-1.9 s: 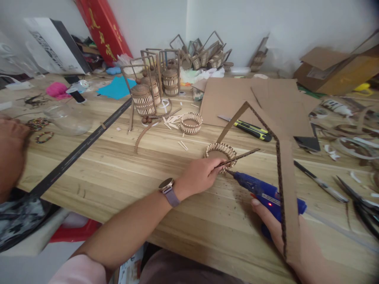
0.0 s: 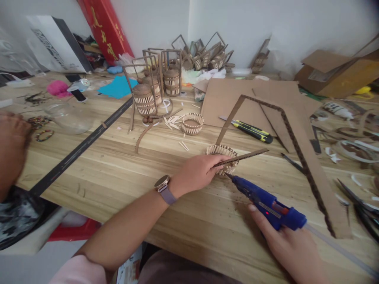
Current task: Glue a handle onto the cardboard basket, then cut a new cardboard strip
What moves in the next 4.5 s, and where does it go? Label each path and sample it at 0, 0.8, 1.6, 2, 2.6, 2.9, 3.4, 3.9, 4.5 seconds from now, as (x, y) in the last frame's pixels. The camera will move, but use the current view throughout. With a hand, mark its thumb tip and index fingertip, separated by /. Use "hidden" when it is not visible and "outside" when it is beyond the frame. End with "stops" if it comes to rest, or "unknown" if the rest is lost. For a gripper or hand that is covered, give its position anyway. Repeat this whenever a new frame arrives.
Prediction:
right hand: (251, 207)/(256, 207) (250, 207)/(256, 205) (253, 204)/(257, 214) (252, 206)/(255, 214) (251, 204)/(254, 209) (253, 207)/(254, 207) (251, 208)/(253, 208) (248, 208)/(250, 205) (248, 208)/(248, 205)

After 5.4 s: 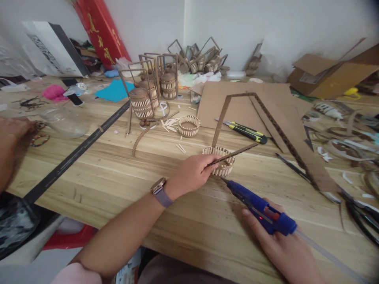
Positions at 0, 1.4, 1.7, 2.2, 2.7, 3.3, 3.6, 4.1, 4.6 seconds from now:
blue hot glue gun: (262, 211) (263, 211) (285, 201) (301, 205) (284, 195) (285, 190) stops
short cardboard strip: (233, 154) (231, 154) (232, 157) (229, 161) (239, 176) (239, 179) (233, 169) (230, 166) (229, 164)
left hand: (218, 164)/(224, 160) (217, 164)/(223, 161) (217, 165)/(225, 163) (217, 166)/(225, 167) (249, 190)/(234, 209) (214, 178)/(219, 168) (213, 181)/(221, 172) (218, 182)/(217, 175) (222, 181)/(214, 177)
right hand: (245, 208)/(255, 223) (246, 208)/(250, 219) (265, 202)/(271, 211) (299, 225)/(286, 197) (289, 197)/(282, 188) (246, 178)/(244, 185) (233, 172)/(229, 174) (227, 168)/(230, 174) (225, 168)/(233, 177)

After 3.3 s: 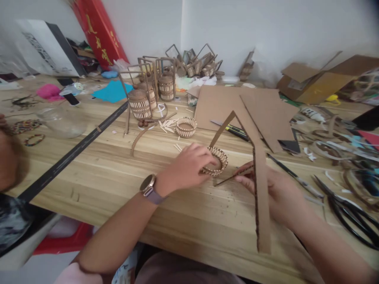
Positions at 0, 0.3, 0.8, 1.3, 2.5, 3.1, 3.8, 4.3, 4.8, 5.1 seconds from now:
blue hot glue gun: (281, 179) (286, 171) stops
round cardboard basket with long bent handle: (214, 161) (214, 161) (214, 160) (214, 160) (214, 159) (214, 159) (214, 157) (214, 160) (214, 155) (219, 147)
short cardboard strip: (233, 176) (227, 167) (225, 164) (224, 163) (224, 163) (225, 162) (223, 167) (225, 164) (225, 164) (228, 160)
left hand: (211, 176)/(215, 166) (210, 179)/(217, 170) (214, 180)/(213, 173) (218, 180)/(210, 176) (216, 180)/(211, 174) (216, 178)/(211, 174) (218, 178)/(212, 175) (216, 180)/(211, 174) (217, 186)/(213, 167) (226, 158)/(229, 156)
right hand: (240, 175)/(238, 182) (228, 169)/(224, 171) (222, 166)/(225, 172) (221, 166)/(228, 174) (221, 170)/(221, 175) (220, 171)/(222, 177) (220, 171)/(217, 178) (255, 173)/(242, 175) (241, 201)/(246, 219) (229, 190)/(227, 200)

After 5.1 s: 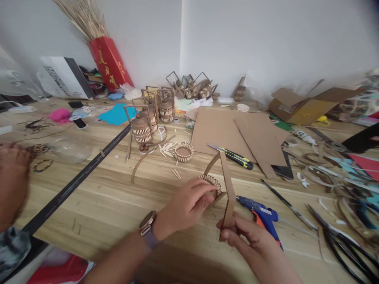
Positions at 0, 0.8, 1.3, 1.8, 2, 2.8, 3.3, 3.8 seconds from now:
round cardboard basket with long bent handle: (209, 188) (206, 190) (211, 194) (217, 201) (216, 199) (215, 199) (206, 192) (205, 192)
short cardboard strip: (219, 198) (232, 195) (242, 193) (242, 193) (242, 193) (239, 191) (234, 193) (235, 192)
left hand: (215, 198)/(220, 191) (239, 204)/(237, 206) (202, 150)/(204, 148) (215, 158)/(207, 175) (212, 157)/(207, 176) (201, 154)/(204, 169) (233, 199)/(240, 187) (237, 194)/(243, 196)
right hand: (220, 227)/(220, 236) (232, 209)/(232, 209) (261, 210)/(256, 202) (257, 189)/(249, 181) (251, 186)/(242, 181) (240, 189)/(236, 184) stops

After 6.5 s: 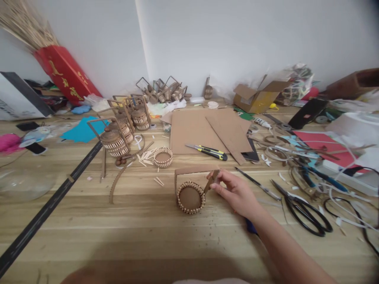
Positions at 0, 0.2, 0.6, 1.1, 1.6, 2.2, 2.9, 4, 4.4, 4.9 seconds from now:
round cardboard basket with long bent handle: (191, 197) (191, 194) (188, 191) (199, 196) (200, 187) (198, 188) (200, 191) (195, 189) (196, 189) (202, 196)
short cardboard strip: (209, 184) (209, 184) (213, 180) (209, 177) (206, 170) (203, 168) (209, 169) (216, 174) (217, 175) (214, 173)
large black scissors: (294, 206) (294, 206) (294, 206) (294, 206) (294, 206) (298, 206) (240, 212) (235, 199) (233, 201) (306, 211)
right hand: (210, 184)/(211, 186) (210, 185)/(209, 185) (208, 185)/(208, 187) (212, 187)/(207, 184) (243, 169)/(240, 171) (304, 216)/(303, 208) (245, 201)/(217, 216) (232, 180)/(215, 203) (231, 184)/(218, 212) (289, 205)/(296, 204)

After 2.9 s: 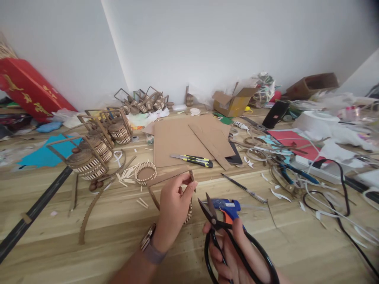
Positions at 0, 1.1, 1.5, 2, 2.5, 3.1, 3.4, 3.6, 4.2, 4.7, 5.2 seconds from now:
round cardboard basket with long bent handle: (185, 211) (179, 209) (181, 209) (187, 216) (174, 208) (171, 207) (170, 208) (172, 210) (178, 214) (176, 213) (169, 212)
short cardboard strip: (192, 183) (200, 188) (201, 188) (198, 187) (199, 186) (200, 188) (200, 189) (197, 193) (196, 195) (195, 195) (197, 190)
large black scissors: (225, 235) (217, 223) (216, 225) (289, 213) (296, 224) stops
left hand: (192, 180)/(193, 177) (201, 187)/(203, 188) (201, 188)/(204, 189) (199, 187)/(202, 183) (200, 188)/(205, 187) (198, 193)/(204, 184) (197, 193)/(202, 185) (196, 212)/(192, 192) (164, 201)/(169, 200) (156, 220)/(157, 215) (195, 195)/(195, 185)
right hand: (230, 217)/(205, 237) (215, 195)/(202, 223) (215, 199)/(206, 232) (274, 208)/(280, 205) (233, 198)/(229, 193) (195, 195)/(193, 196) (193, 196)/(192, 199) (195, 196)/(193, 200) (196, 195)/(195, 200) (195, 196)/(195, 200) (193, 196)/(190, 198)

